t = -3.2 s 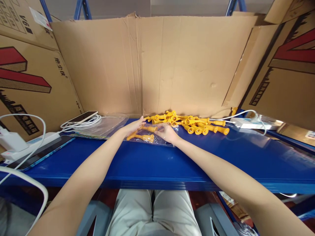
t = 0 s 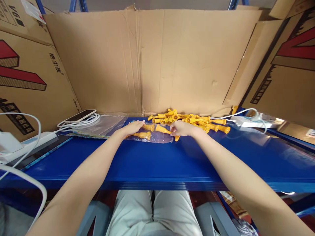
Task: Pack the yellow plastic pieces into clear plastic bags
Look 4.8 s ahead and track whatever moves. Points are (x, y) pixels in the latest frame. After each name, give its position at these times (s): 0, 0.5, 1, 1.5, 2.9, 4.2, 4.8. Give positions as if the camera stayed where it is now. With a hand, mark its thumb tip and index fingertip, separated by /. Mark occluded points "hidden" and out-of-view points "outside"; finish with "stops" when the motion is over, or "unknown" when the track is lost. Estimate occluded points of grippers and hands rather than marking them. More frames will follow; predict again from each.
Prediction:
yellow plastic horn piece: (164, 130) (164, 129) (163, 129) (155, 126) (151, 125) stops
left hand: (145, 120)/(146, 125) (145, 119)/(145, 126) (144, 118)/(145, 127) (140, 115)/(141, 117) unknown
right hand: (172, 134)/(172, 134) (169, 132)/(170, 133) (167, 131)/(167, 130) (162, 129)/(158, 126) (162, 129)/(162, 127) (154, 132)/(150, 129) (154, 132)/(153, 125)

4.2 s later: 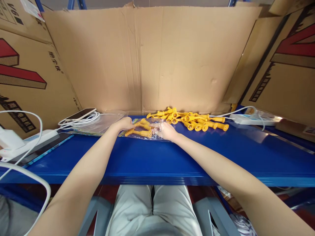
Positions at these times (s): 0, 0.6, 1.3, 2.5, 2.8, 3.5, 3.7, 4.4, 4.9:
yellow plastic horn piece: hidden hidden hidden hidden hidden hidden hidden (165, 119) (171, 110)
left hand: (134, 128)/(131, 129) (135, 127)/(134, 128) (139, 122)/(140, 116) (143, 125)/(140, 127) stops
right hand: (153, 130)/(150, 127) (153, 129)/(153, 123) (154, 130)/(153, 121) (151, 129)/(146, 128) (148, 130)/(146, 126) (153, 128)/(149, 129) (165, 117)/(161, 116) (167, 122)/(161, 117) (172, 112)/(171, 108)

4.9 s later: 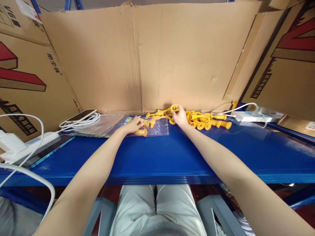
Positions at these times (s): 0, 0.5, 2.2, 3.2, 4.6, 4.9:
yellow plastic horn piece: (172, 109) (178, 101) (154, 124) (147, 124) stops
yellow plastic horn piece: hidden hidden hidden (172, 116) (168, 112) (176, 108)
left hand: (143, 124)/(141, 126) (143, 124)/(141, 126) (138, 118)/(135, 121) (136, 115)/(134, 118) (134, 119)/(134, 118) (134, 119)/(134, 118)
right hand: (173, 111)/(172, 107) (176, 103)/(178, 99) (160, 128)/(161, 127) (153, 129)/(152, 130) (170, 114)/(167, 111) (173, 103)/(175, 104)

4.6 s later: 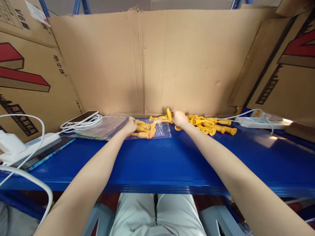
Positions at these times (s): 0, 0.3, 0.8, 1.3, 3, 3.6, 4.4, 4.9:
clear plastic bag with colorful header: (149, 130) (148, 130) (149, 129) (149, 130) (149, 131) (144, 132) (149, 140) (152, 143)
yellow plastic horn piece: (171, 116) (179, 112) (170, 130) (166, 128) (154, 129) hidden hidden hidden
left hand: (136, 122)/(136, 121) (136, 122)/(135, 120) (136, 122)/(136, 120) (140, 123)/(139, 121) (143, 123)/(142, 119) (141, 121)/(140, 120) (145, 124)/(143, 128) (145, 126)/(144, 127)
right hand: (173, 117)/(170, 114) (177, 107)/(179, 108) (170, 126)/(169, 122) (165, 123)/(166, 122) (165, 123)/(163, 126) (165, 128)/(164, 130) (168, 124)/(168, 124) (167, 126)/(167, 126)

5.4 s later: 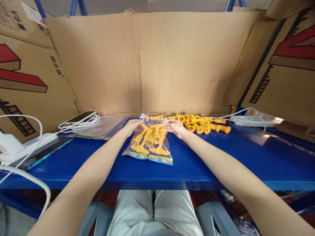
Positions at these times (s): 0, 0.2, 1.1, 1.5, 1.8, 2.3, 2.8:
clear plastic bag with colorful header: (150, 140) (151, 138) (150, 141) (150, 139) (151, 140) (154, 145) (153, 145)
right hand: (165, 123)/(165, 123) (167, 123)/(167, 122) (167, 125)/(165, 125) (167, 125)/(164, 128) (162, 124)/(166, 127) (162, 124)/(164, 127) (160, 126)/(157, 127)

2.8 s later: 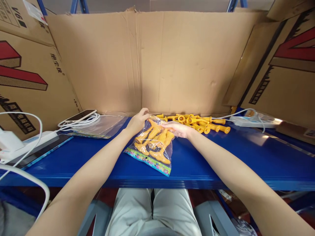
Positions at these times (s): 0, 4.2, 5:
clear plastic bag with colorful header: (153, 144) (233, 127) (233, 127)
left hand: (145, 118)/(149, 119) (136, 121)/(138, 117) (117, 125)/(113, 120)
right hand: (160, 126)/(157, 126) (217, 115)/(215, 113) (166, 123)/(163, 118)

